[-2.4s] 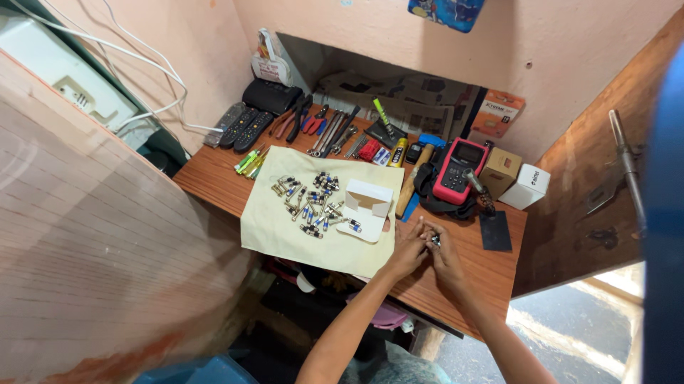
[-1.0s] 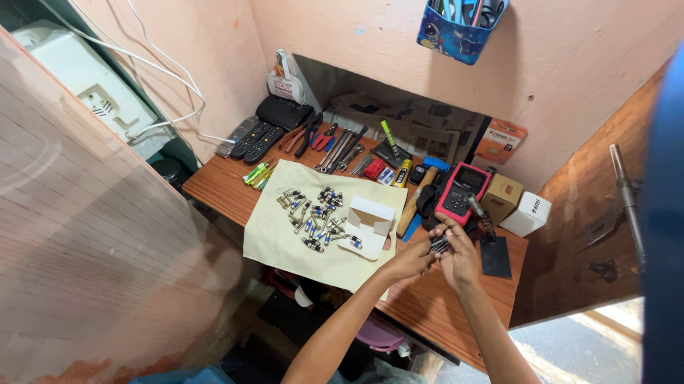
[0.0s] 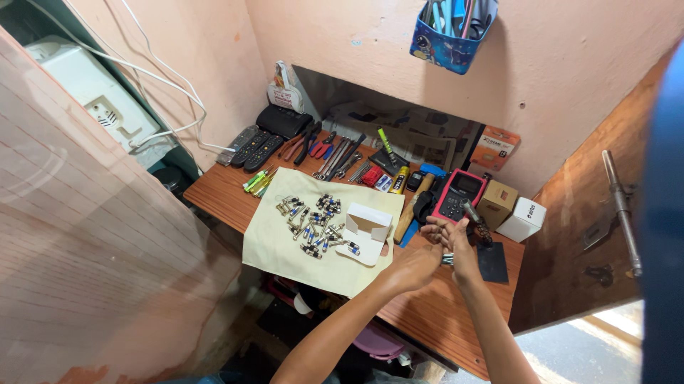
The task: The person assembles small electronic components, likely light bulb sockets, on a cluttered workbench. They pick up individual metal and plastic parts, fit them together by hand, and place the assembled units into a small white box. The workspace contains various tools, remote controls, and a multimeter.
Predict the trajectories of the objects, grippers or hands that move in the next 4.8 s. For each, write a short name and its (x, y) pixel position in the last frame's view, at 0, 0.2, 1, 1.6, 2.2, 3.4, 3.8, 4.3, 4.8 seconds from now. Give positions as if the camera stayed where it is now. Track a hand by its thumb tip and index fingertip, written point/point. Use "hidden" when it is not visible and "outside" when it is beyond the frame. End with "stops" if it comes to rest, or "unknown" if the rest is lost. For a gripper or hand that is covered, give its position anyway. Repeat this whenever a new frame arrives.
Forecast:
bunch of silver bolts: (447, 257) (449, 256) (438, 243) (441, 244) (437, 234) (418, 236) (397, 225) (367, 220) (341, 216)
left hand: (427, 263)/(434, 252) (426, 262)/(429, 257) (435, 250)/(430, 249) (433, 250)/(442, 241) (419, 234)/(416, 229) (406, 244)/(417, 225) (389, 236)/(394, 215) (354, 201)/(361, 212) (328, 198)/(327, 207)
right hand: (467, 219)/(429, 221) (477, 216)/(437, 218) (440, 256)/(440, 246) (473, 232)/(435, 264) (424, 241)/(426, 245) (413, 243)/(410, 233) (409, 228)/(401, 223) (378, 211)/(375, 214) (356, 199)/(346, 215)

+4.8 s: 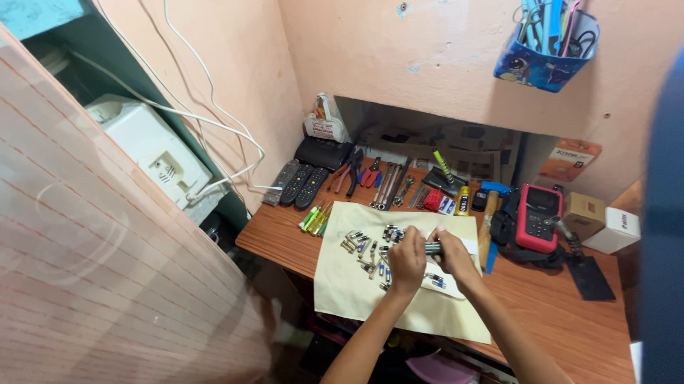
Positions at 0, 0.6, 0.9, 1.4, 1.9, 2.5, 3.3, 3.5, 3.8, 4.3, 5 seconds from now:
bunch of silver bolts: (433, 247) (434, 228) (434, 205) (424, 178) (416, 171) (405, 164) (420, 174) (426, 173) (416, 166) stops
left hand: (421, 230)/(418, 240) (419, 216)/(432, 221) (420, 193)/(431, 205) (408, 176)/(422, 176) (405, 172)/(411, 177) (396, 163)/(401, 170) (419, 187)/(413, 177) (417, 182)/(417, 177) (413, 180)/(409, 176) (417, 180)/(411, 174) (423, 183)/(413, 176)
right hand: (442, 227)/(432, 245) (425, 235)/(431, 224) (441, 210)/(438, 201) (431, 190)/(435, 182) (422, 183)/(423, 175) (408, 178)/(409, 177) (431, 177)/(427, 165) (435, 176)/(433, 170) (433, 171)/(431, 165) (423, 173)/(424, 165) (435, 167)/(435, 165)

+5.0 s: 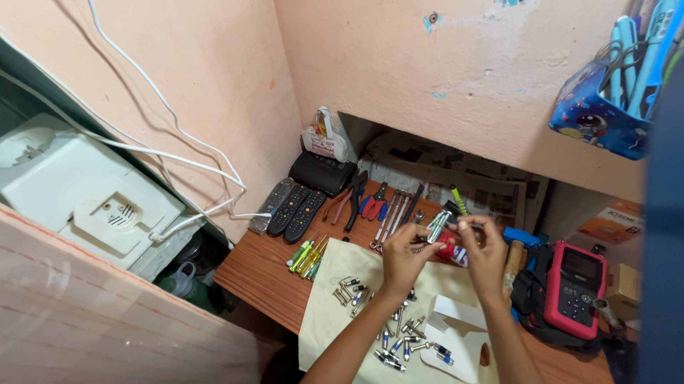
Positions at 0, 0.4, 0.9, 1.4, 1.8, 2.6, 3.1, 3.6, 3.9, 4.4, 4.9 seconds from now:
bunch of silver bolts: (437, 226) (440, 243) (405, 239) (391, 233) (397, 233) (424, 235) stops
left hand: (443, 245)/(431, 234) (438, 259)/(431, 249) (403, 250)/(401, 247) (388, 246)/(384, 243) (395, 247)/(391, 243) (422, 243)/(421, 238) (418, 246)/(424, 235) (370, 244)/(368, 238) (337, 265)/(338, 261) (334, 282)/(337, 276) (337, 289)/(347, 281)
right hand: (460, 225)/(459, 221) (443, 241)/(442, 225) (425, 252)/(435, 219) (420, 257)/(430, 226) (414, 256)/(423, 222) (438, 260)/(443, 221) (436, 260)/(445, 217) (416, 263)/(416, 239) (380, 288)/(373, 268) (368, 292)/(363, 276) (383, 296)/(373, 277)

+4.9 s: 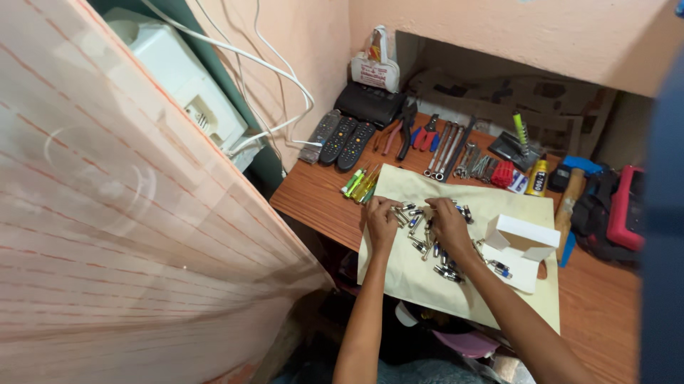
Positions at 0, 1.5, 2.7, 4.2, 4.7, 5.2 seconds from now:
long metal screw: hidden (457, 216) (460, 222) (587, 286) stops
long metal screw: hidden hidden (418, 253) (585, 288) stops
left hand: (389, 215)/(400, 207) (388, 204)/(389, 202) (426, 258)/(421, 256) (587, 286)/(585, 281) (595, 286)/(591, 281) (594, 290)/(591, 280)
right hand: (437, 221)/(429, 201) (461, 220)/(459, 214) (462, 234)/(462, 230) (628, 302)/(623, 293) (629, 300)/(623, 291) (638, 300)/(624, 288)

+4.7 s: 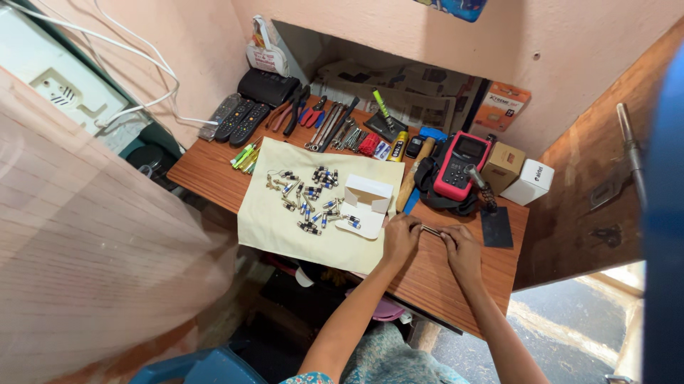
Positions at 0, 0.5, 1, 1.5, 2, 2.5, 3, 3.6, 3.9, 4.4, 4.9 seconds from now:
long metal screw: hidden hidden hidden hidden hidden (328, 203) (370, 199) (435, 249) (433, 245) (435, 236) (434, 234)
long metal screw: hidden hidden hidden hidden hidden (301, 193) (307, 198) (413, 246) (424, 239) (428, 237) (431, 237)
left hand: (420, 226)/(419, 222) (420, 229)/(418, 221) (368, 219)/(367, 210) (278, 206)/(277, 198) (274, 197)/(275, 193) (292, 197)/(287, 197) (304, 200)/(302, 196) (400, 245)/(399, 240) (413, 236)/(411, 232) (416, 233)/(415, 228) (418, 233)/(417, 229)
right hand: (442, 233)/(440, 227) (452, 233)/(443, 225) (405, 234)/(403, 224) (322, 205)/(319, 193) (302, 180)/(302, 178) (319, 213)/(322, 210) (365, 202)/(368, 195) (441, 253)/(446, 248) (442, 251)/(445, 244) (443, 244)/(460, 234) (446, 240)/(454, 230)

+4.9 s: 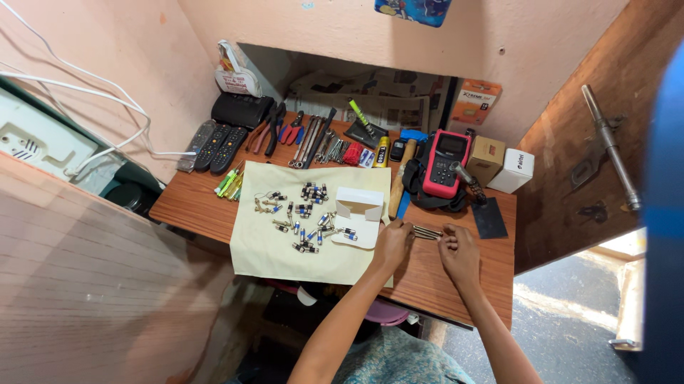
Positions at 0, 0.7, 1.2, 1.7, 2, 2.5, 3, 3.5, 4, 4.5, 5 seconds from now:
small white printed bag: (236, 79) (236, 79) (236, 79) (236, 79) (236, 79) (236, 79) (237, 84) (248, 86) (247, 85) (243, 85) (240, 83)
left hand: (411, 235)/(410, 231) (410, 237)/(408, 223) (340, 229)/(337, 217) (263, 226)/(236, 201) (255, 212)/(233, 187) (227, 128)/(211, 113) (219, 84)/(212, 76) (223, 67)/(222, 65) (214, 63)/(213, 60) (210, 67)/(210, 62) (209, 68)/(209, 62)
right hand: (440, 238)/(446, 227) (436, 241)/(441, 229) (370, 234)/(370, 220) (275, 228)/(280, 197) (257, 214)/(262, 187) (234, 112)/(237, 103) (228, 75)/(228, 66) (232, 66)/(230, 60) (232, 69)/(234, 65) (234, 75)/(236, 74) (225, 63)/(228, 60)

